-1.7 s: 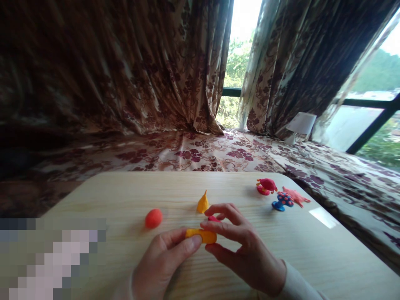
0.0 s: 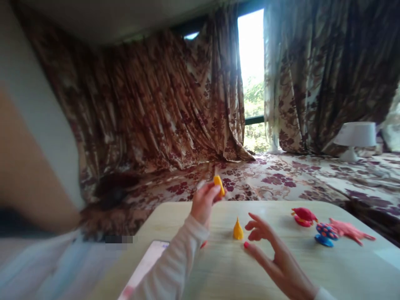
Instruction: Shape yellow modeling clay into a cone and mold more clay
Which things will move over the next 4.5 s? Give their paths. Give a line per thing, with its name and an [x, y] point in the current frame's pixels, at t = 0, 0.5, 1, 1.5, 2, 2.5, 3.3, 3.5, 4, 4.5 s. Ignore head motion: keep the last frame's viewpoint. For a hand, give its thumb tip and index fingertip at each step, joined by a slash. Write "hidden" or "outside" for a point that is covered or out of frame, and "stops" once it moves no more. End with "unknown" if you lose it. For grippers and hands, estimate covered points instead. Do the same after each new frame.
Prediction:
yellow clay block: [219, 186] [240, 256] [240, 264] [240, 261] [239, 262] [240, 263] [238, 250] [242, 255] [246, 260] [247, 260]
right hand: [253, 246]/[251, 216] [237, 280]/[231, 237] [245, 281]/[231, 244] [247, 282]/[232, 243] [247, 280]/[232, 246] [246, 282]/[230, 248] [247, 261]/[241, 249] [244, 267]/[233, 243] [245, 269]/[232, 253] [246, 268]/[232, 250]

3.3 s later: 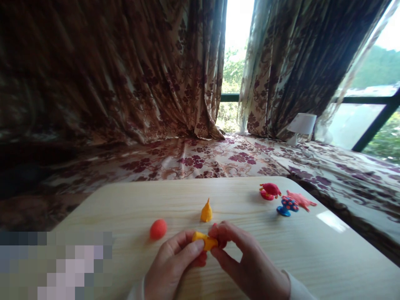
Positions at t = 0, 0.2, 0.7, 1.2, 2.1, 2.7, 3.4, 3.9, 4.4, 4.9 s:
yellow clay block: [205, 241] [210, 248] [214, 253] [216, 255] [208, 244] [210, 245] [215, 254] [208, 246] [209, 256] [211, 257]
left hand: [204, 240]/[207, 243] [209, 247]/[212, 246] [214, 257]/[221, 250] [216, 258]/[224, 247] [206, 244]/[209, 244] [207, 248]/[211, 250] [215, 259]/[223, 250] [210, 250]/[212, 244] [210, 251]/[215, 258] [215, 261]/[218, 256]
right hand: [215, 252]/[209, 240] [211, 262]/[199, 235] [212, 263]/[197, 250] [213, 263]/[197, 246] [215, 251]/[207, 239] [214, 254]/[203, 231] [216, 262]/[197, 248] [217, 252]/[211, 231] [219, 252]/[207, 242] [222, 239]/[210, 226]

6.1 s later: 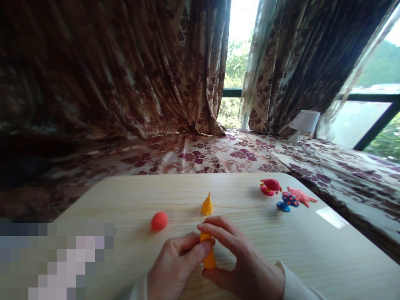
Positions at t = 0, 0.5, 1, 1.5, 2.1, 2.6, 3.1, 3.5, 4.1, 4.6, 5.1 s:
yellow clay block: [208, 251] [207, 250] [206, 245] [205, 257] [205, 264] [204, 263] [201, 264] [205, 261] [210, 265] [207, 268] [206, 268]
left hand: [213, 240]/[220, 245] [212, 241]/[218, 251] [213, 251]/[217, 256] [205, 261]/[208, 257] [198, 259]/[205, 249] [198, 258]/[203, 247] [199, 261]/[204, 251] [198, 260]/[204, 252] [196, 297]/[211, 269] outside/[204, 268] [196, 295]/[202, 266]
right hand: [213, 268]/[198, 228] [216, 267]/[199, 228] [215, 249]/[204, 236] [218, 263]/[205, 256] [219, 272]/[204, 260] [220, 271]/[206, 265] [228, 283]/[199, 270] [220, 269]/[206, 255] outside/[209, 264] outside/[212, 263] [224, 292]/[208, 260]

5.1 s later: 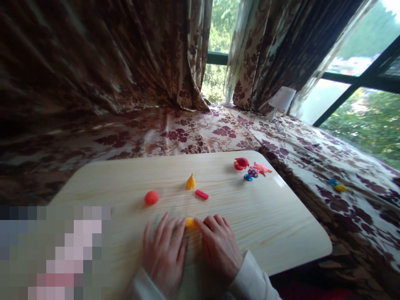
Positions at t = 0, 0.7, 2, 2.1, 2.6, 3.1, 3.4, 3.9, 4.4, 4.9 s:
yellow clay block: [190, 223] [192, 224] [192, 235] stops
left hand: [183, 238]/[187, 223] [187, 239]/[195, 225] [184, 236]/[189, 232] stops
right hand: [202, 234]/[191, 218] [205, 237]/[193, 226] [202, 244]/[189, 229] [203, 244]/[189, 228] [204, 245]/[190, 229] [205, 245]/[191, 231] [204, 247]/[189, 232] [210, 245]/[195, 230] [204, 247]/[187, 231] [207, 247]/[190, 232]

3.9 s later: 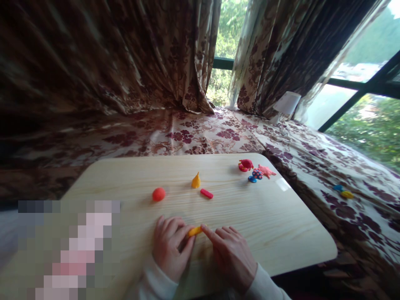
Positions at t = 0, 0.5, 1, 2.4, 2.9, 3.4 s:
yellow clay block: [196, 230] [197, 231] [197, 231] [196, 246] [196, 262] [191, 244]
right hand: [214, 242]/[200, 227] [208, 243]/[193, 227] [211, 244]/[195, 229] [203, 231]/[202, 240] [208, 262]/[197, 240] [200, 273]/[202, 216]

